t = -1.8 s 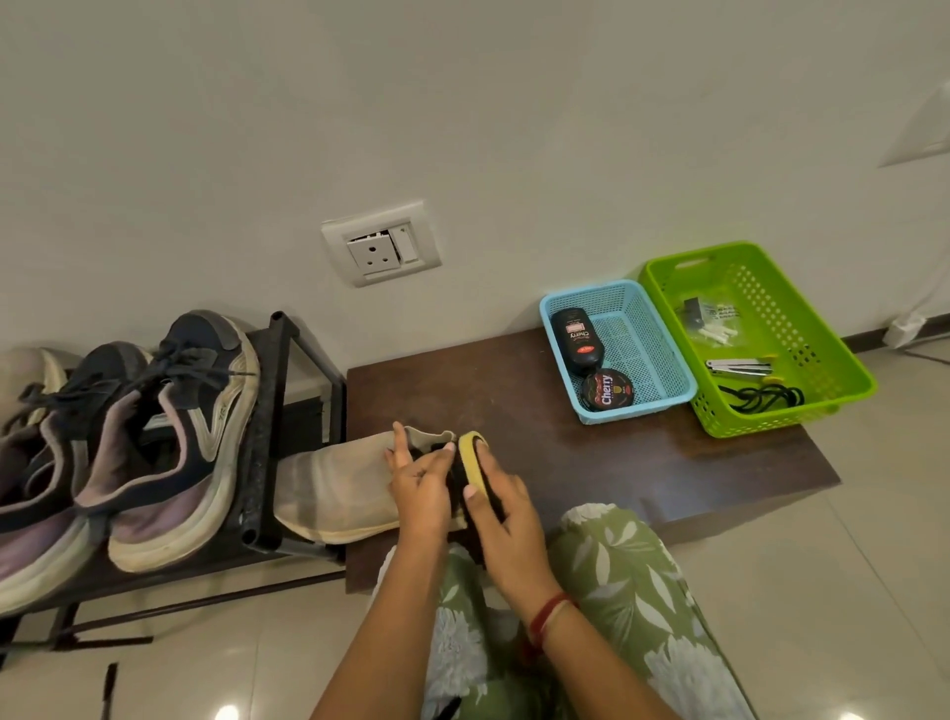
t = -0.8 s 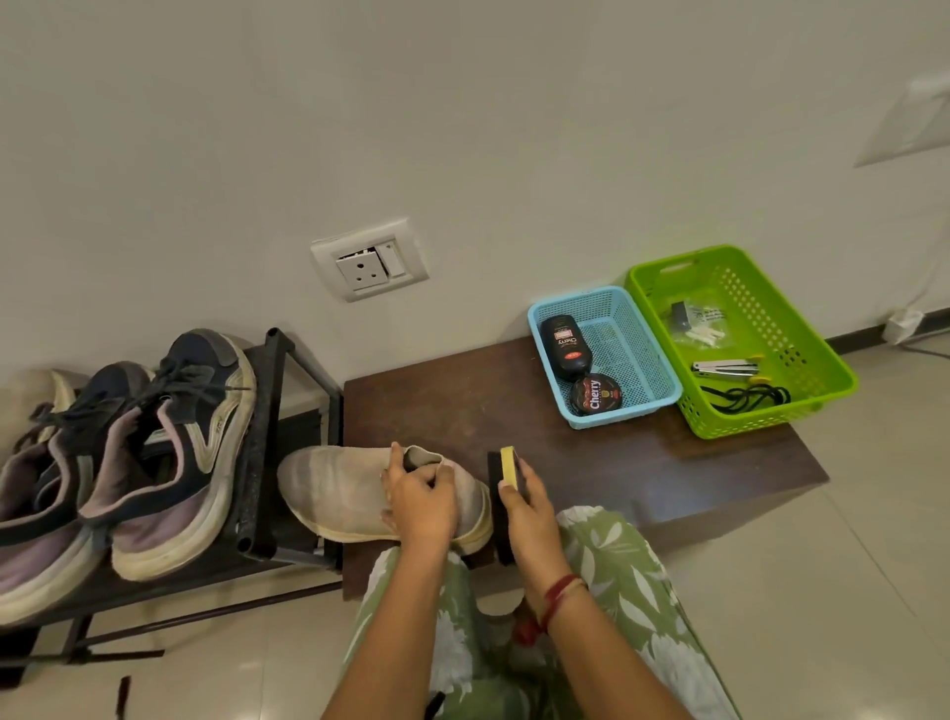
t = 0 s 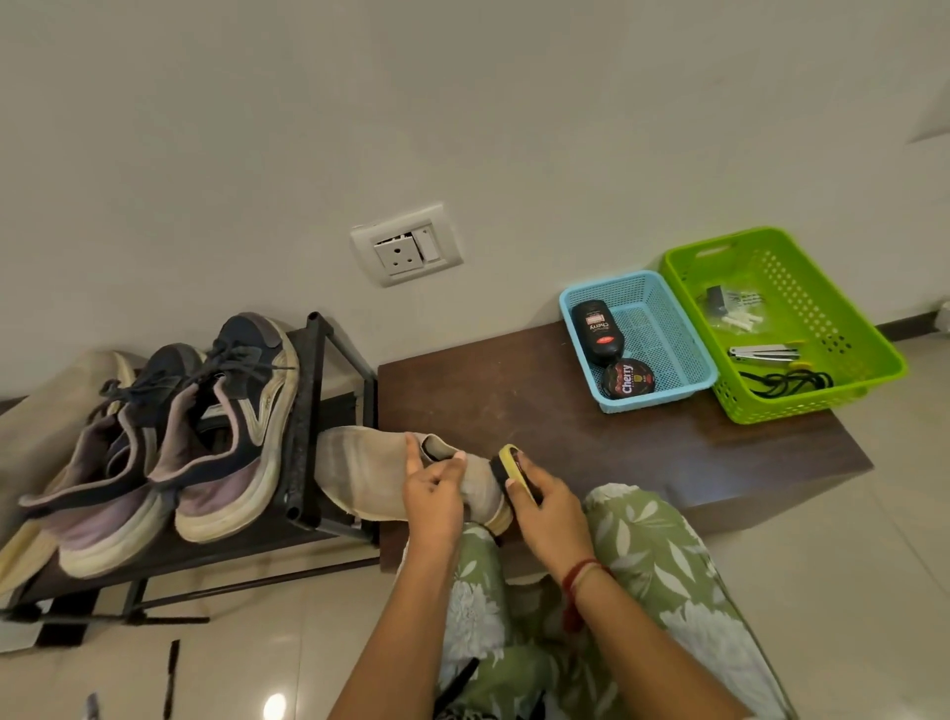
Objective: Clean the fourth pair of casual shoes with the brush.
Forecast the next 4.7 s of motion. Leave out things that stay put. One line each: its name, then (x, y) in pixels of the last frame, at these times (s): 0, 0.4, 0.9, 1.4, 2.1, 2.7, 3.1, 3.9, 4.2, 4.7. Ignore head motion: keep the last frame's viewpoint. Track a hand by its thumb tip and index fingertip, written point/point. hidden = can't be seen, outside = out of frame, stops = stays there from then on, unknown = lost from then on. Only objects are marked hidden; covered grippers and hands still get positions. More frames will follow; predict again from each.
beige slip-on shoe: (398, 475) (404, 474) (401, 475) (424, 451) (491, 415) (488, 425) (488, 422) (494, 418) (481, 415) (480, 410)
yellow shoe brush with black bristles: (517, 480) (510, 479) (526, 493) (547, 464) (535, 492) (521, 507) (530, 468) (525, 480) (517, 482) (510, 484)
left hand: (464, 453)/(476, 466) (469, 456)/(476, 488) (466, 458)/(470, 499) (502, 432)/(507, 455) (504, 476)/(493, 467) (486, 488)/(472, 495) (464, 449)/(454, 412) (486, 443)/(477, 405) (449, 393)/(448, 387) (452, 409)/(443, 379)
right hand: (502, 480)/(508, 447) (501, 475)/(502, 445) (509, 478)/(504, 456) (535, 450)/(548, 427) (535, 467)/(542, 466) (507, 495)/(519, 481) (528, 452)/(524, 449) (523, 460)/(521, 456) (516, 464)/(515, 458) (508, 462)/(510, 459)

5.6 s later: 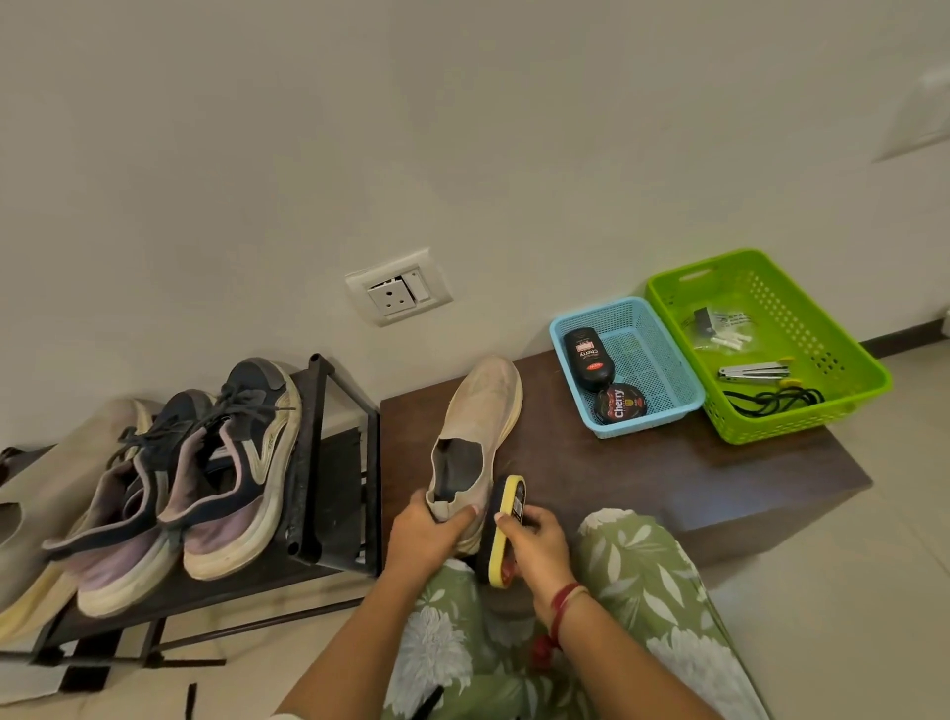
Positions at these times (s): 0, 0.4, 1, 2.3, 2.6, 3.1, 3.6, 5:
beige slip-on shoe: (473, 442) (468, 442) (443, 462) (416, 470) (420, 471) (398, 481) (425, 463) (472, 456)
yellow shoe brush with black bristles: (505, 530) (503, 521) (492, 491) (521, 525) (504, 541) (511, 515) (512, 482) (558, 380)
left hand: (476, 509)/(447, 503) (473, 498)/(444, 492) (457, 520)/(407, 485) (412, 552)/(422, 544) (416, 551)/(426, 540) (434, 549)/(440, 551) (417, 523)/(385, 453) (501, 502)/(477, 420)
right hand: (495, 514)/(507, 510) (492, 510)/(505, 492) (480, 493)/(494, 457) (485, 492)/(500, 509) (469, 504)/(465, 526) (473, 498)/(494, 495) (482, 492)/(511, 472) (522, 400)/(555, 365)

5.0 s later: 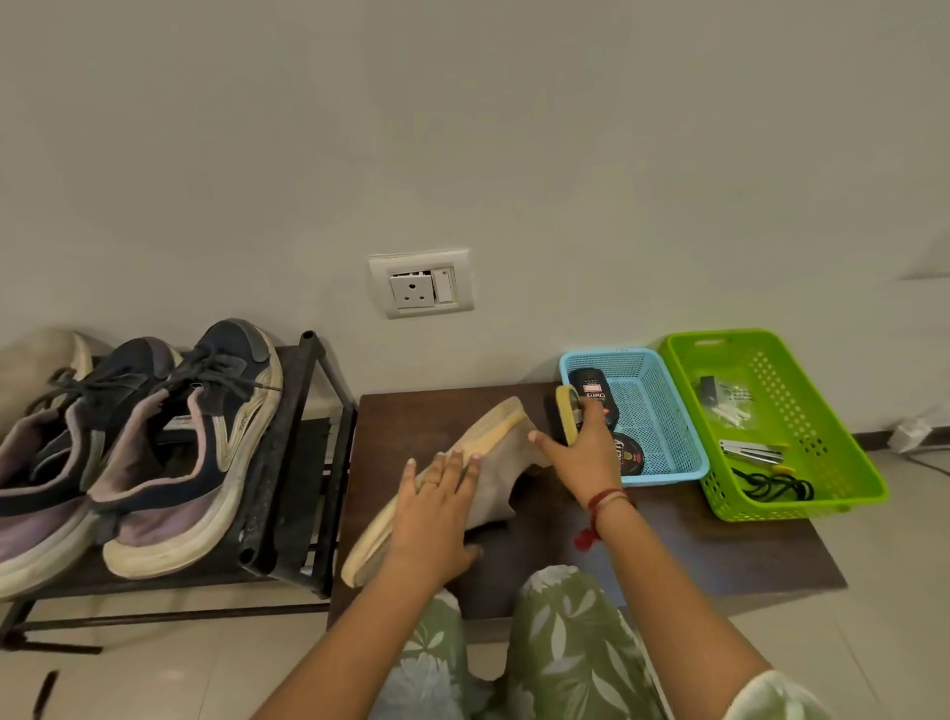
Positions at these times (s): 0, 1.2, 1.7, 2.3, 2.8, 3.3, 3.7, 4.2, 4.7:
beige slip-on shoe: (465, 482) (452, 484) (450, 490) (455, 494) (446, 499) (448, 496) (452, 490) (444, 492) (437, 506)
yellow shoe brush with black bristles: (572, 420) (536, 418) (525, 437) (508, 471) (489, 497) (498, 483) (539, 428) (500, 454) (474, 497)
left hand: (486, 539)/(479, 444) (440, 517)/(454, 445) (439, 523)/(461, 449) (442, 526)/(460, 450) (446, 526)/(456, 450) (449, 520)/(457, 449) (444, 516)/(454, 445) (447, 545)/(437, 453) (461, 536)/(451, 454)
right hand: (530, 433)/(569, 403) (527, 423)/(532, 385) (518, 450)/(512, 419) (506, 474)/(501, 447) (487, 511)/(477, 478) (495, 498)/(487, 466) (523, 443)/(524, 417) (490, 463)/(487, 432) (464, 514)/(458, 480)

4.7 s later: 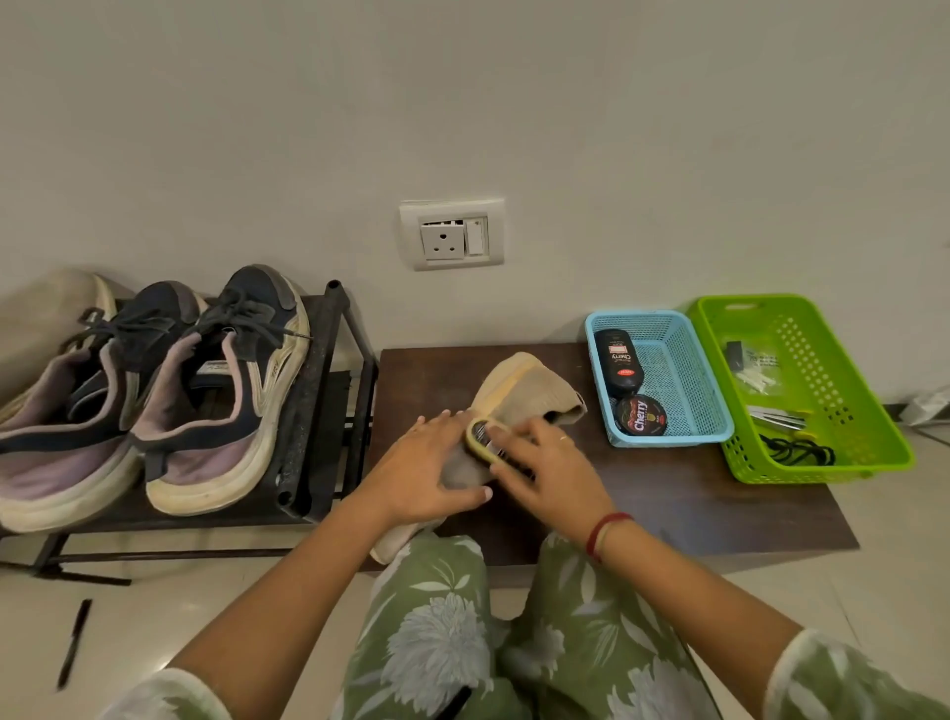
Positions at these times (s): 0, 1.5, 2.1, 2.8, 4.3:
yellow shoe brush with black bristles: (502, 450) (511, 430) (499, 479) (523, 424) (584, 376)
left hand: (492, 487)/(479, 409) (481, 444)/(469, 404) (482, 446)/(471, 406) (469, 436)/(463, 405) (487, 451)/(472, 409)
right hand: (493, 466)/(486, 434) (504, 446)/(512, 424) (487, 501)/(484, 471) (510, 437)/(519, 421) (572, 383)/(587, 367)

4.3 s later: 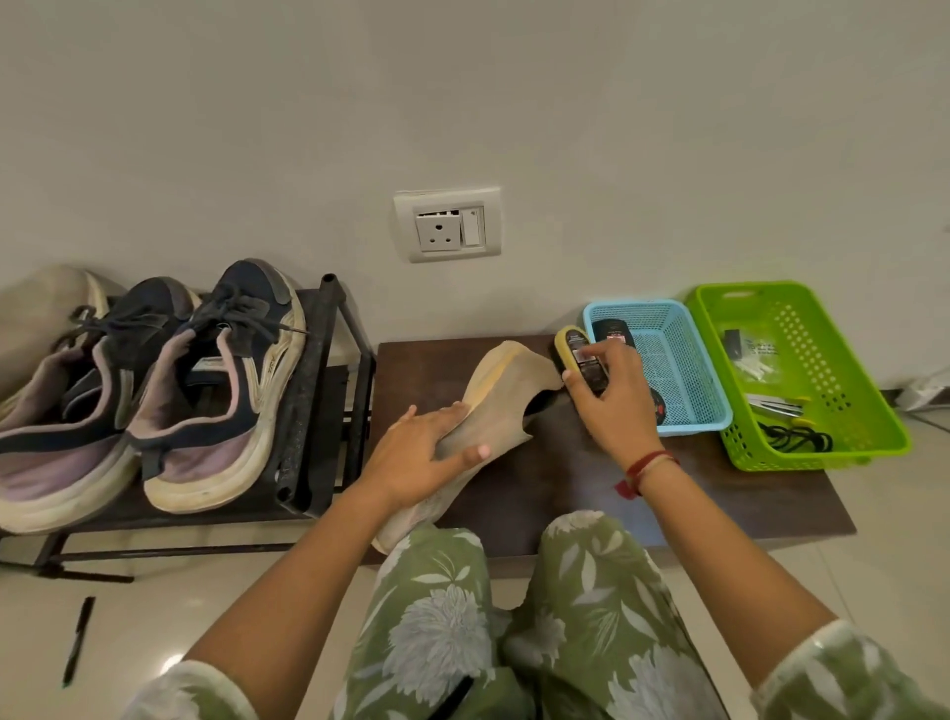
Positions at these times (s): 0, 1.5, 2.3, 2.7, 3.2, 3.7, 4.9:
beige slip-on shoe: (469, 436) (484, 367) (507, 411) (500, 414) (473, 395) (486, 432) (464, 473)
yellow shoe brush with black bristles: (583, 367) (591, 396) (533, 465) (515, 466) (497, 460) (490, 493) (488, 396)
left hand: (488, 444)/(472, 401) (496, 339)/(506, 339) (489, 398)/(535, 377) (477, 427)/(508, 373) (449, 363)/(484, 338) (466, 435)/(467, 387) (446, 455)/(451, 431)
right hand: (572, 374)/(586, 357) (567, 389)/(585, 370) (520, 448)/(530, 444) (503, 447)/(507, 442) (477, 478)/(493, 432) (474, 507)/(476, 468) (476, 395)/(500, 355)

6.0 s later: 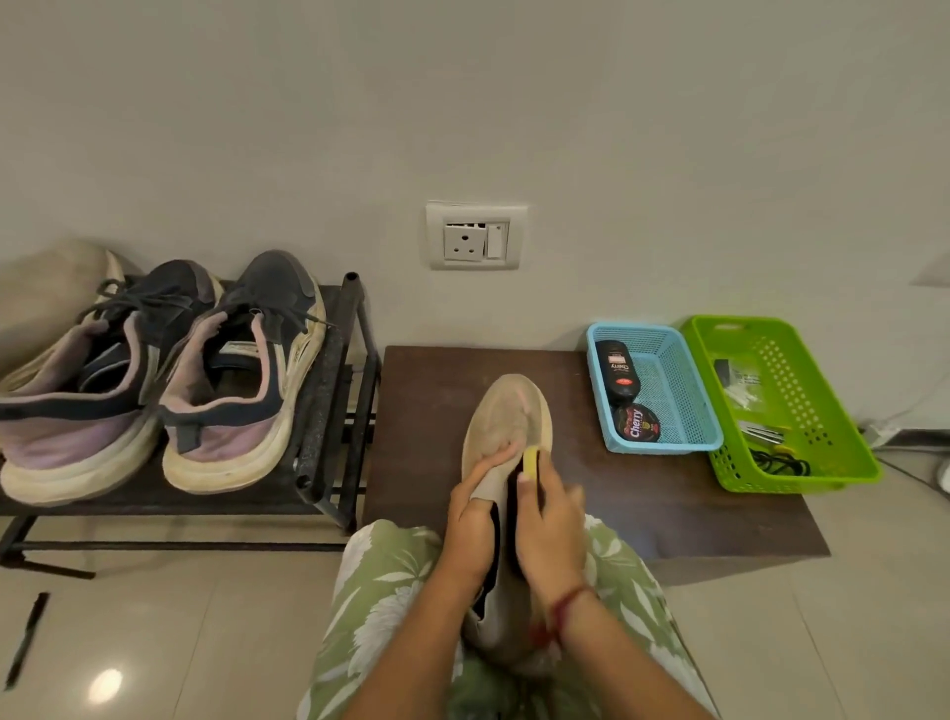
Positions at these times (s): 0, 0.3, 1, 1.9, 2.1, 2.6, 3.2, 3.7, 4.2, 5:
beige slip-on shoe: (502, 497) (491, 508) (495, 502) (504, 498) (499, 502) (516, 514) (476, 515) stops
yellow shoe brush with black bristles: (528, 488) (510, 432) (501, 406) (577, 456) (534, 469) (557, 446) (538, 494) (529, 467) (525, 476) (526, 510)
left hand: (504, 480)/(521, 449) (480, 468)/(492, 435) (479, 455)/(480, 424) (501, 495)/(490, 426) (488, 502)/(478, 439) (497, 516)/(505, 455) (486, 547)/(494, 547) (501, 567)/(499, 571) (490, 572)/(495, 570) (492, 562)/(498, 573)
right hand: (524, 468)/(538, 436) (505, 415)/(515, 389) (495, 392)/(504, 368) (563, 439)/(571, 417) (526, 491)/(522, 446) (537, 463)/(526, 425) (520, 512)/(504, 466) (511, 480)/(502, 444) (509, 498)/(494, 459) (517, 536)/(495, 491)

